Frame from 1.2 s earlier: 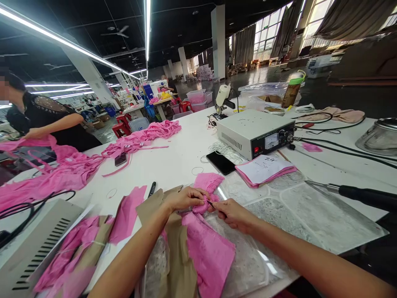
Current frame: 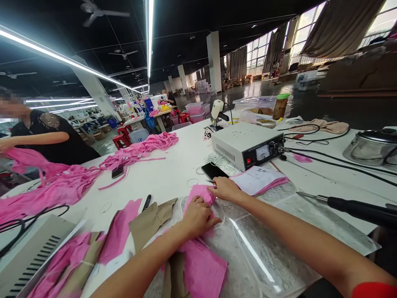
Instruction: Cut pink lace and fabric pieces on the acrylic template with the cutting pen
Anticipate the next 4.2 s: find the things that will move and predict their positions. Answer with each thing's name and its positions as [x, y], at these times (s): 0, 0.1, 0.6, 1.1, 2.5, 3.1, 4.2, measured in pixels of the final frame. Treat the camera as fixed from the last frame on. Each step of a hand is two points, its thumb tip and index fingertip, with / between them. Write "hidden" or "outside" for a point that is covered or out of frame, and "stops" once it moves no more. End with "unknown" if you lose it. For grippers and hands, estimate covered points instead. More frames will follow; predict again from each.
thread snips: hidden hidden hidden [229, 211] outside [202, 292] [239, 177]
pink lace stack: [200, 197] [200, 197] [204, 198] [203, 207] stops
pink lace stack: [205, 268] [205, 268] [205, 268] [205, 268] [188, 271] [193, 266] [212, 200]
brown paper pattern piece: [176, 277] [176, 277] [176, 277] [176, 277] [159, 220] [146, 224] [146, 224]
left hand: [220, 222]/[208, 222] [219, 223]/[209, 222] [199, 220]/[193, 223] [196, 258]/[206, 248] [149, 235]/[153, 223] [169, 273]/[173, 270] [190, 202]/[193, 203]
right hand: [209, 188]/[214, 187] [210, 190]/[214, 188] [221, 194]/[224, 198] [219, 217]/[224, 223] outside outside/[194, 288] [232, 186]/[230, 189]

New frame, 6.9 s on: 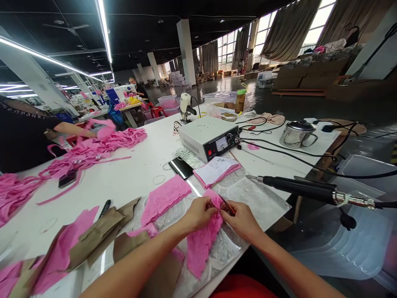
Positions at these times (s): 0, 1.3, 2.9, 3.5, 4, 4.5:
thread snips: [227, 206] [228, 197] [223, 219] [222, 217] stops
right hand: [222, 210]/[227, 216] [216, 203]/[224, 196] [220, 209]/[231, 229] [220, 209]/[231, 228] [220, 211]/[228, 225] [220, 210]/[228, 224]

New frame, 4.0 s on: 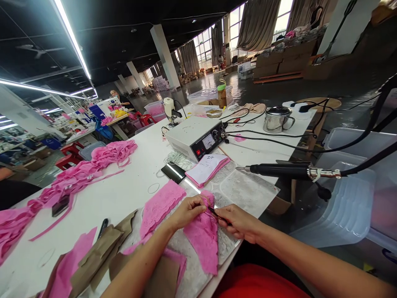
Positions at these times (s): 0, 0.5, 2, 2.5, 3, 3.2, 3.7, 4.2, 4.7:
thread snips: [215, 214] [215, 212] [220, 201] [234, 196] [228, 194] [236, 218] [221, 233] [225, 225] [225, 209]
pink lace stack: [203, 233] [204, 233] [206, 232] [209, 231] [208, 218] [209, 219] [211, 221] [210, 216] [212, 213]
left hand: [208, 207]/[202, 213] [208, 206]/[201, 212] [209, 203]/[206, 209] [210, 206]/[213, 207] [226, 268]/[213, 252] [213, 247]/[212, 252] [210, 236]/[210, 245] [211, 233]/[207, 246] [220, 235]/[218, 243]
right hand: [213, 209]/[222, 221] [213, 208]/[222, 220] [212, 207]/[222, 210] [225, 200]/[228, 204] [225, 199]/[223, 200] [227, 224]/[231, 233] [214, 239]/[226, 246] [218, 230]/[223, 237] [221, 216]/[223, 211]

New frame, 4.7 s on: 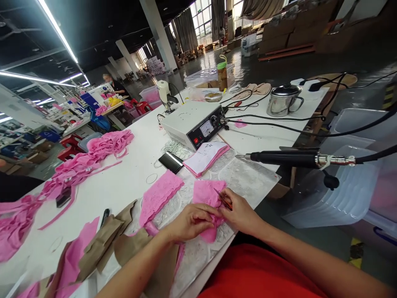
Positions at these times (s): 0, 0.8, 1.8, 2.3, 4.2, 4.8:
thread snips: [223, 199] [223, 221] [222, 219] [230, 178] [161, 145] [181, 182]
pink lace stack: [208, 204] [211, 204] [210, 203] [212, 201] [152, 186] [160, 196]
left hand: [216, 226]/[215, 233] [214, 219]/[213, 226] [215, 220]/[214, 227] [231, 225]/[223, 231] [135, 194]/[139, 189] [138, 252]/[152, 241]
right hand: [218, 206]/[220, 201] [223, 215]/[221, 234] [220, 218]/[222, 236] [223, 182]/[231, 186] [153, 157]/[157, 152] [173, 197]/[177, 191]

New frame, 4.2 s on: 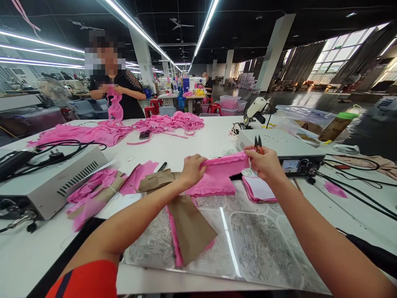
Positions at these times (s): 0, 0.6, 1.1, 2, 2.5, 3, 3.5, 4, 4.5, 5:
thread snips: [258, 147] [247, 188] [204, 213] [232, 259] [234, 251] [282, 201] [310, 239] [301, 245] [277, 224] [276, 226]
pink lace stack: [220, 170] [215, 181] stops
pink lace stack: [176, 244] [176, 244] [196, 223] [225, 226] [231, 222] [259, 192] [266, 219] [255, 225] [250, 227] [248, 227]
brown paper pattern piece: [190, 228] [190, 228] [176, 240] [157, 199] stops
left hand: [205, 165]/[208, 164] [190, 205]/[201, 208] [178, 216]/[185, 222] [199, 221]/[204, 222] [208, 205]/[211, 204] [218, 198]/[228, 195] [269, 239]/[264, 238] [268, 227]/[266, 235] [265, 220]/[264, 226] [261, 223]/[262, 225]
right hand: [245, 151]/[246, 149] [233, 192]/[233, 190] [200, 220]/[206, 224] [232, 264]/[226, 253] [236, 255]/[228, 247] [275, 198]/[268, 195] [299, 234]/[289, 231] [291, 245]/[286, 256] [268, 222]/[273, 234] [269, 226]/[272, 236]

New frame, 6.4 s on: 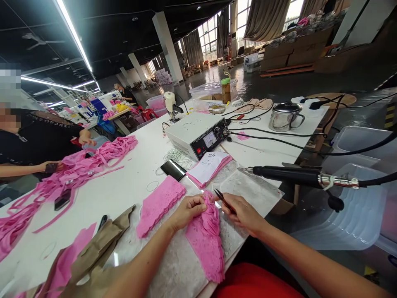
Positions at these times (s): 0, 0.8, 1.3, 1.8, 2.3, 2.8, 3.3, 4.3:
thread snips: [224, 201] [220, 213] [219, 213] [220, 211] [237, 189] [225, 190] [232, 230] [226, 219]
pink lace stack: [207, 238] [208, 238] [208, 238] [209, 237] [213, 235] [210, 216] [214, 224] [215, 221]
left hand: [209, 206]/[203, 212] [210, 205]/[206, 214] [212, 205]/[207, 215] [212, 205]/[210, 214] [215, 200]/[217, 198] [234, 257]/[218, 240] [212, 233]/[211, 241] [211, 227]/[208, 240]
right hand: [220, 193]/[218, 204] [215, 208]/[218, 220] [215, 208]/[221, 221] [215, 207]/[222, 220] [231, 190]/[233, 200] [224, 192]/[221, 187] [223, 237]/[236, 248] [222, 227]/[226, 232]

